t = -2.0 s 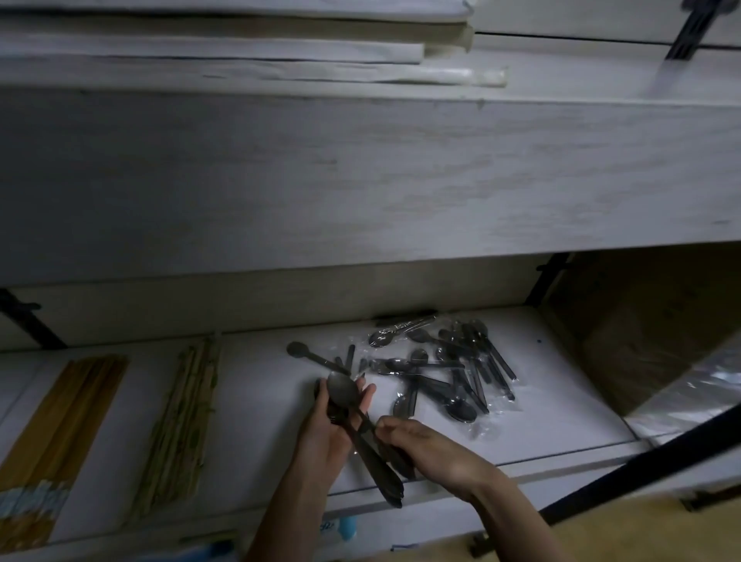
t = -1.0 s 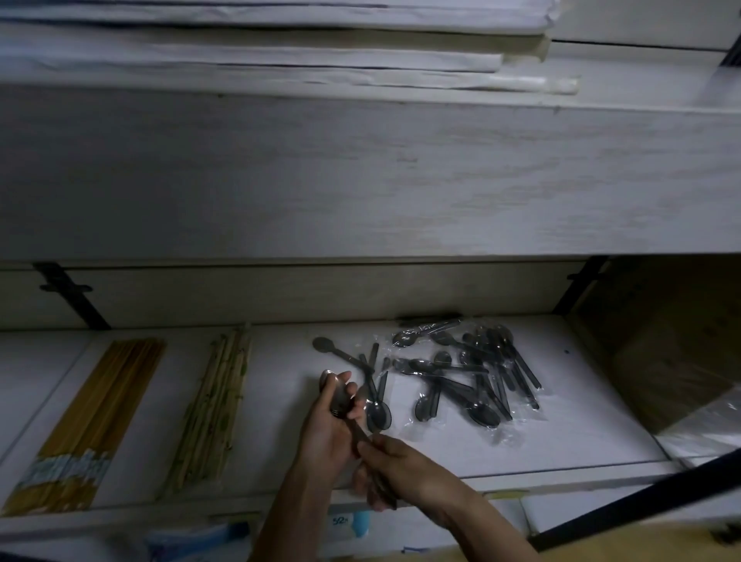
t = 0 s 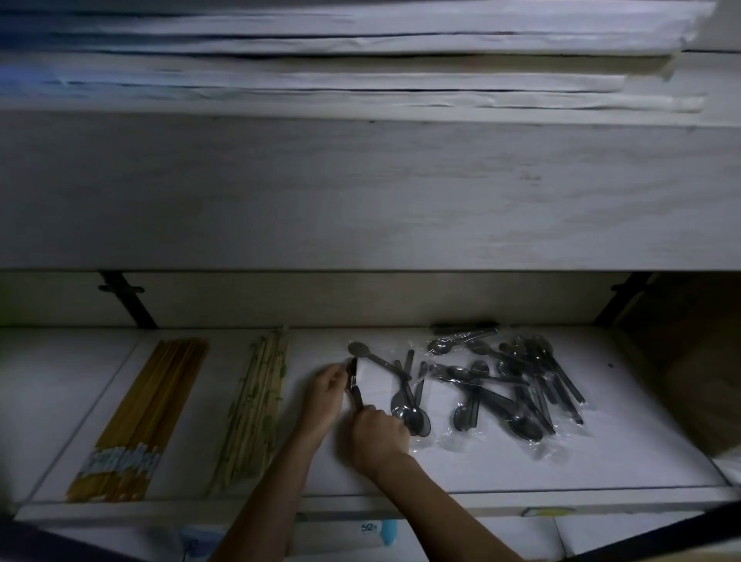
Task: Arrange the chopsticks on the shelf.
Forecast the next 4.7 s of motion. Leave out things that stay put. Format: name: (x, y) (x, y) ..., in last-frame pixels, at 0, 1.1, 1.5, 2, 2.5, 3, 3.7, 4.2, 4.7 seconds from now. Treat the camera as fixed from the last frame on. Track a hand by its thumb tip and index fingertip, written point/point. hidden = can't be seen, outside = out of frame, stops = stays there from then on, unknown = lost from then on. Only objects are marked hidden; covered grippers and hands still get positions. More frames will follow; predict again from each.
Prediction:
bunch of metal spoons: (357, 400) (355, 417) stops
bundle of wrapped black plastic spoons: (381, 360) (381, 360) (381, 360) (381, 360) (381, 360) (381, 360) (401, 373) (404, 361) (417, 356)
left hand: (340, 369)/(344, 360) (352, 405)/(354, 405) (352, 397)/(358, 406) (342, 407)/(348, 419) (339, 397)/(348, 404) (432, 389)/(416, 362) (436, 370)/(423, 374) (432, 368)/(411, 374) (432, 364)/(439, 371)
right hand: (364, 421)/(367, 415) (358, 413)/(370, 413) (366, 424)/(366, 405) (366, 424)/(364, 405) (373, 417)/(367, 400) (513, 412)/(500, 390) (522, 358)/(515, 355) (510, 385)/(512, 368) (516, 360)/(526, 352)

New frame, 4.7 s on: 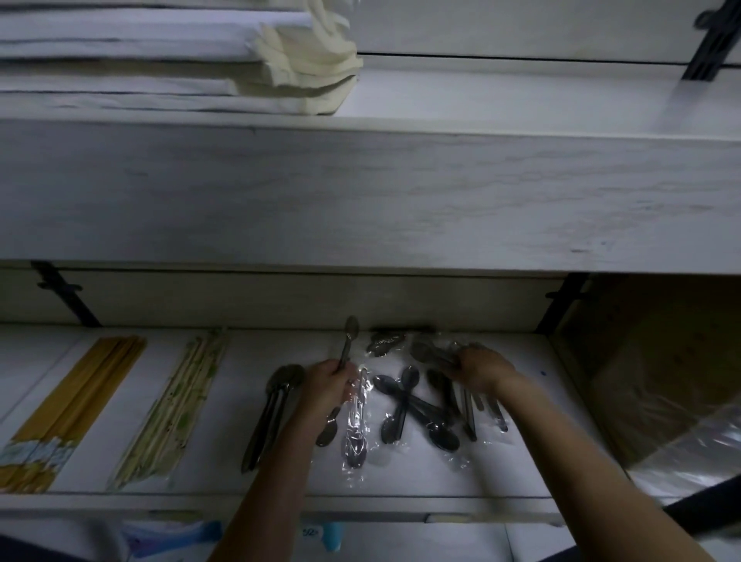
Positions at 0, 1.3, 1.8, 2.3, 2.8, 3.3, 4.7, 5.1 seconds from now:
bundle of wrapped black plastic spoons: (344, 359) (320, 405) (344, 397) (346, 396) (347, 398) (344, 399) (333, 407) (335, 410)
handful of wrapped black plastic spoons: (477, 394) (477, 394) (477, 394) (477, 394) (475, 376) (473, 371) (455, 369) (478, 363)
left hand: (353, 367)/(357, 374) (339, 395)/(339, 398) (353, 381)/(369, 392) (370, 384)/(379, 393) (367, 384)/(370, 387) (362, 384)/(366, 392) (353, 392)/(356, 400) (355, 393)/(356, 404)
right hand: (436, 364)/(453, 358) (416, 381)/(427, 389) (389, 401)/(383, 421) (378, 399)/(379, 401) (468, 384)/(495, 376) (465, 367)/(486, 381) (436, 378)/(463, 374) (474, 380)/(483, 384)

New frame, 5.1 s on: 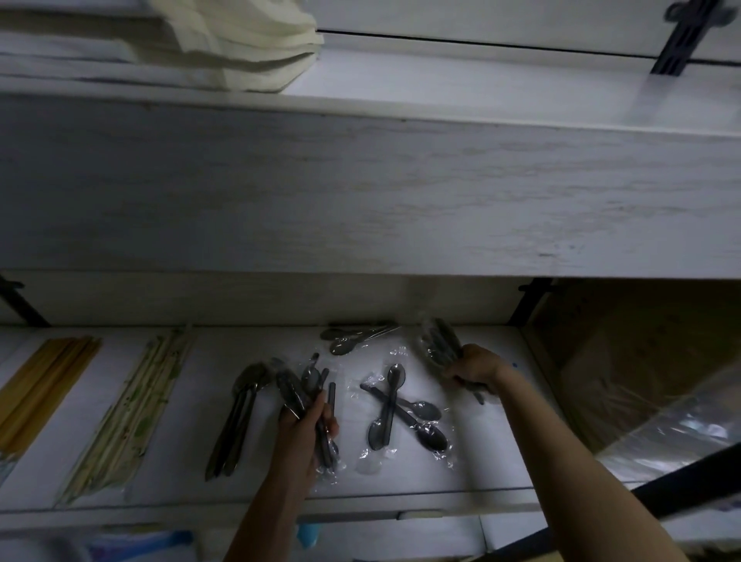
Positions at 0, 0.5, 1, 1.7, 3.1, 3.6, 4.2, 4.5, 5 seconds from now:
bundle of wrapped black plastic spoons: (306, 409) (307, 409) (272, 415) (320, 387) (214, 423) (213, 429) (203, 441) (200, 443) (209, 433)
handful of wrapped black plastic spoons: (452, 357) (396, 382) (397, 373) (333, 376) hidden hidden hidden hidden hidden
small bunch of wrapped black plastic spoons: (360, 335) (360, 335) (360, 335) (360, 335) (352, 353) (361, 315) (302, 410) (305, 418) (316, 391)
left hand: (326, 392)/(327, 403) (330, 390)/(330, 405) (294, 401)/(299, 411) (343, 369)/(349, 371) (247, 402)/(241, 402) (241, 408)/(239, 402) (233, 418)/(230, 417) (231, 418)/(225, 422) (238, 411)/(234, 409)
right hand: (447, 374)/(455, 379) (376, 406)/(399, 399) (393, 393)/(410, 393) (330, 395)/(341, 384) (365, 362)/(362, 342) (360, 322)/(369, 335) (326, 394)/(283, 392) (321, 396)/(292, 388) (341, 381)/(320, 373)

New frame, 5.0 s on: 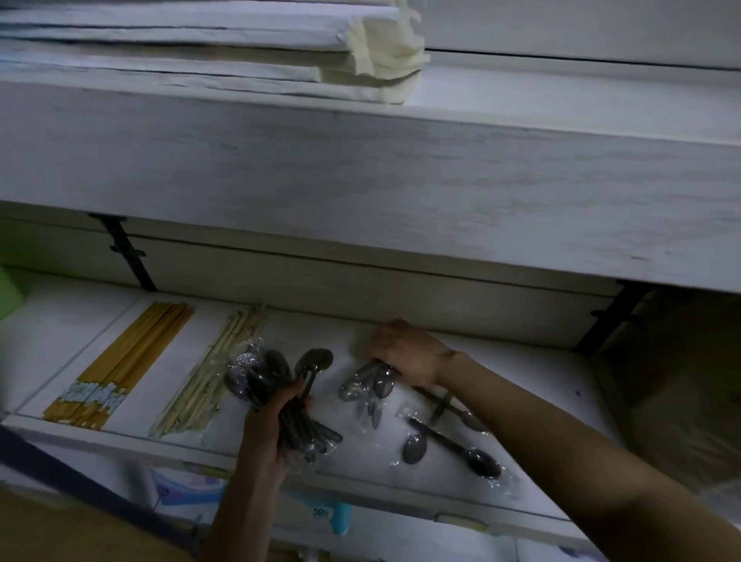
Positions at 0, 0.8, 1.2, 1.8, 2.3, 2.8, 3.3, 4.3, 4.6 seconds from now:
bundle of wrapped black plastic spoons: (278, 399) (337, 386) (347, 388) (339, 390) (335, 391) (339, 394) (344, 394) (395, 404) (403, 404)
small bunch of wrapped black plastic spoons: (373, 380) (520, 381) (516, 384) (527, 405) (527, 405) (527, 405) (528, 399) (495, 392) (476, 384)
few wrapped black plastic spoons: (449, 442) (449, 442) (449, 442) (448, 407) (485, 373) (455, 387) (446, 398) hidden hidden
left hand: (303, 384)/(300, 382) (366, 377)/(361, 377) (377, 378)/(372, 378) (369, 381)/(362, 383) (365, 382)/(361, 383) (368, 384)/(364, 385) (376, 386)/(371, 384) (423, 401)/(418, 401) (432, 406)/(430, 404)
right hand: (395, 376)/(377, 366) (520, 402)/(540, 397) (491, 401)/(512, 378) (468, 407)/(461, 391) (488, 393)/(492, 378) (425, 388)/(466, 394) (467, 399)/(463, 398) (483, 412)/(516, 396) (473, 404)/(495, 405)

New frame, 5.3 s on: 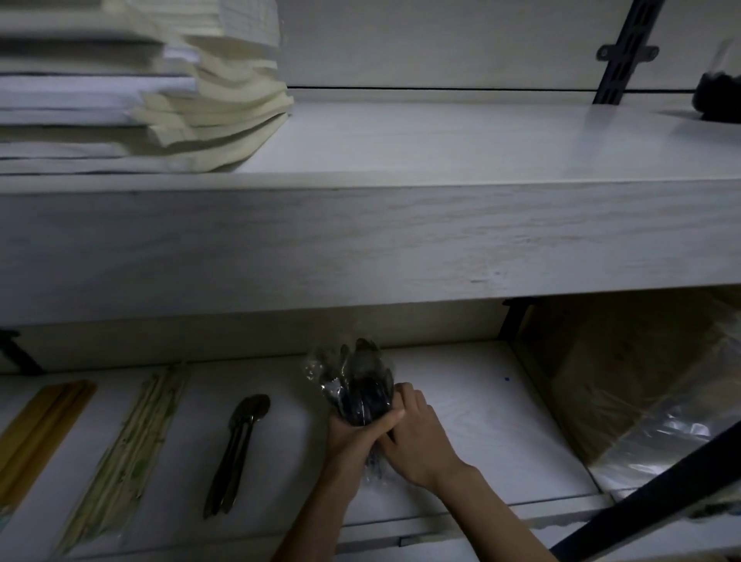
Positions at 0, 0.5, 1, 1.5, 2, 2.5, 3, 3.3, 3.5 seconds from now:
bundle of wrapped black plastic spoons: (361, 400) (368, 406) (364, 413) (370, 425) (371, 423) (382, 424) stops
right hand: (373, 416)/(375, 399) (349, 453)/(370, 380) (349, 458)/(360, 387) (353, 337)/(332, 356) (356, 405)/(358, 411) (379, 401)/(382, 411) (401, 403)/(423, 382) (400, 420)/(421, 384) (404, 414)/(423, 381)

